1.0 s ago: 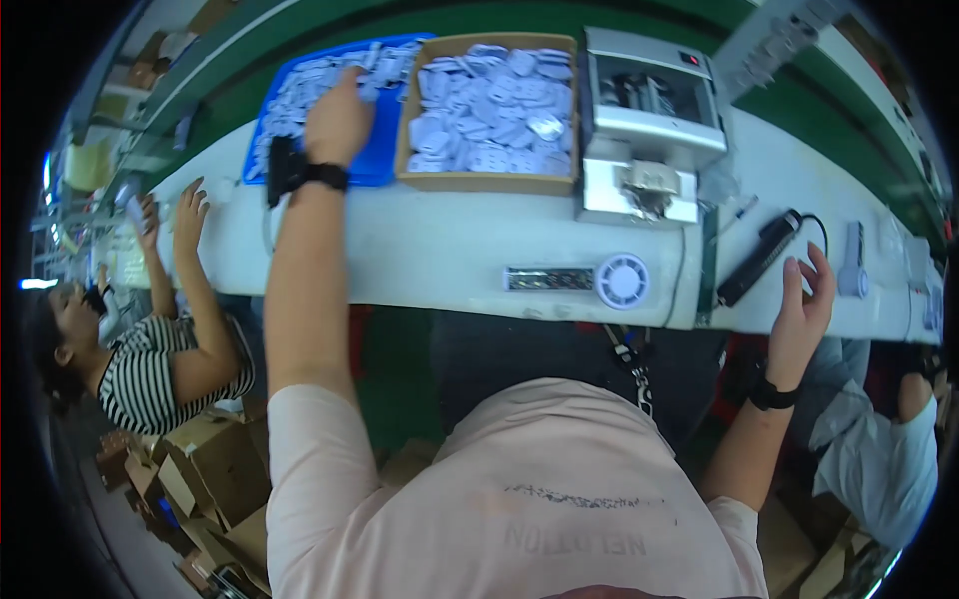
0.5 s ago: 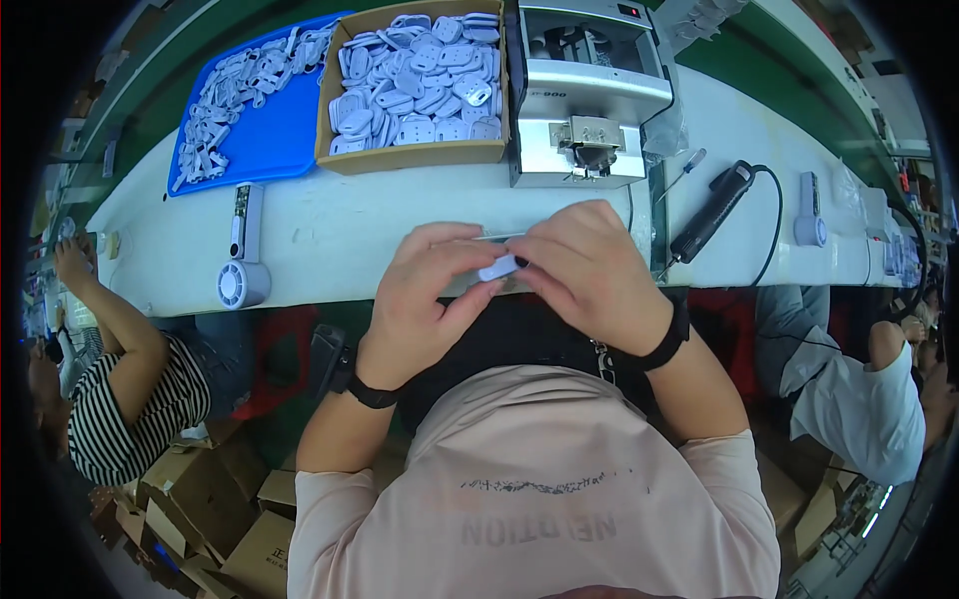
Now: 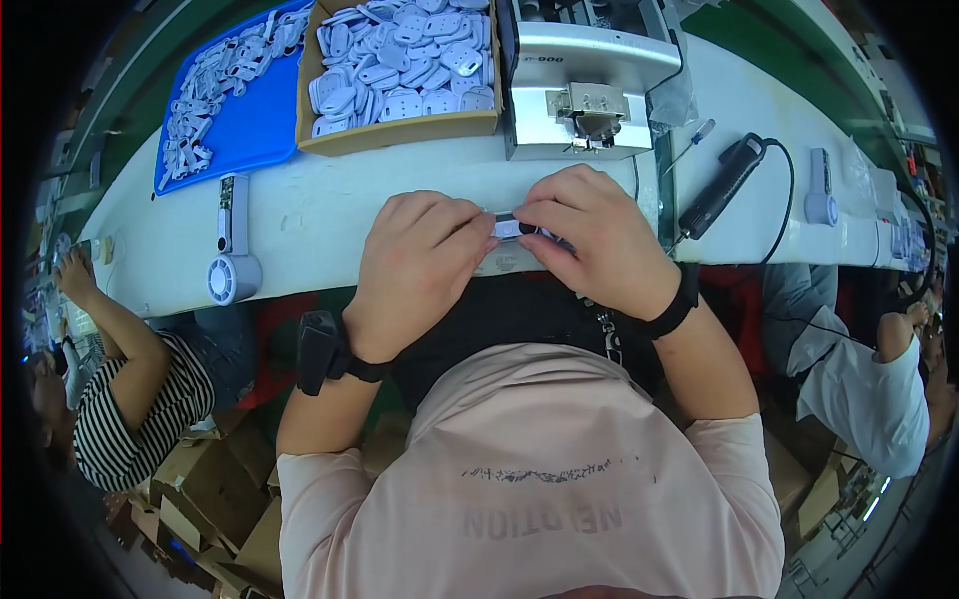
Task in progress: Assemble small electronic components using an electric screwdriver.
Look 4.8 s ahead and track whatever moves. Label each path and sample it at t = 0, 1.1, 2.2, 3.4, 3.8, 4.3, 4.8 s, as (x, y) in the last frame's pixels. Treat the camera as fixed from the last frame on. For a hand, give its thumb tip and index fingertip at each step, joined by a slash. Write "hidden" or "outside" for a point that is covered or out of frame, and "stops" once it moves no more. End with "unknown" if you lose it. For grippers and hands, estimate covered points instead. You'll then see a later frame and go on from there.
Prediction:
lavender handheld fan: (524, 234) (499, 237) (519, 226) (515, 232) (512, 248) stops
narrow lavender handle cover: (509, 228) (518, 225) (509, 232) (507, 244) (508, 269) stops
left hand: (487, 248)/(490, 226) (465, 241)/(462, 233) (482, 238)/(487, 231) (498, 253)/(503, 223) (500, 267)/(505, 223) (498, 274)/(501, 229) (495, 272)/(496, 224)
right hand: (538, 244)/(531, 218) (533, 246)/(531, 224) (536, 236)/(530, 210) (542, 253)/(537, 230) (535, 267)/(523, 226) (528, 272)/(524, 237) (528, 272)/(518, 232)

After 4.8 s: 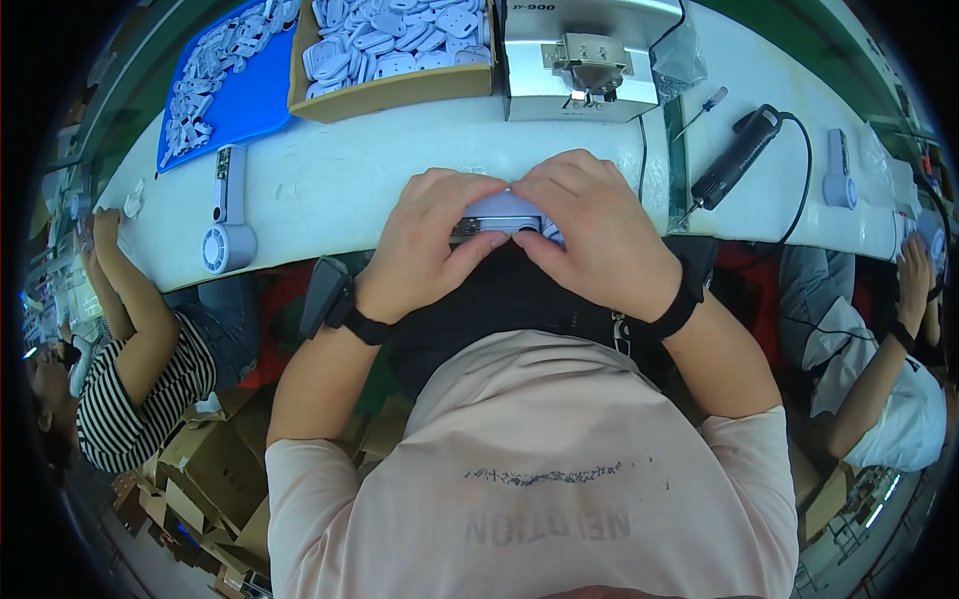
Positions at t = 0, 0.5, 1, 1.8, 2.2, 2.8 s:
lavender handheld fan: (512, 214) (389, 214) (184, 212) stops
narrow lavender handle cover: (506, 225) (349, 242) (184, 223) stops
lavender handheld fan: hidden hidden (823, 142) (746, 221) (615, 171) (621, 179)
left hand: (500, 239)/(501, 188) (370, 255)/(348, 210) (184, 219)/(177, 217) (388, 44)/(373, 12) (380, 39)/(390, 19) (607, 195)/(622, 152)
right hand: (534, 238)/(523, 195) (674, 244)/(684, 194) (821, 186)/(833, 179) (760, 249)/(790, 202) (618, 198)/(623, 140) (608, 215)/(618, 154)

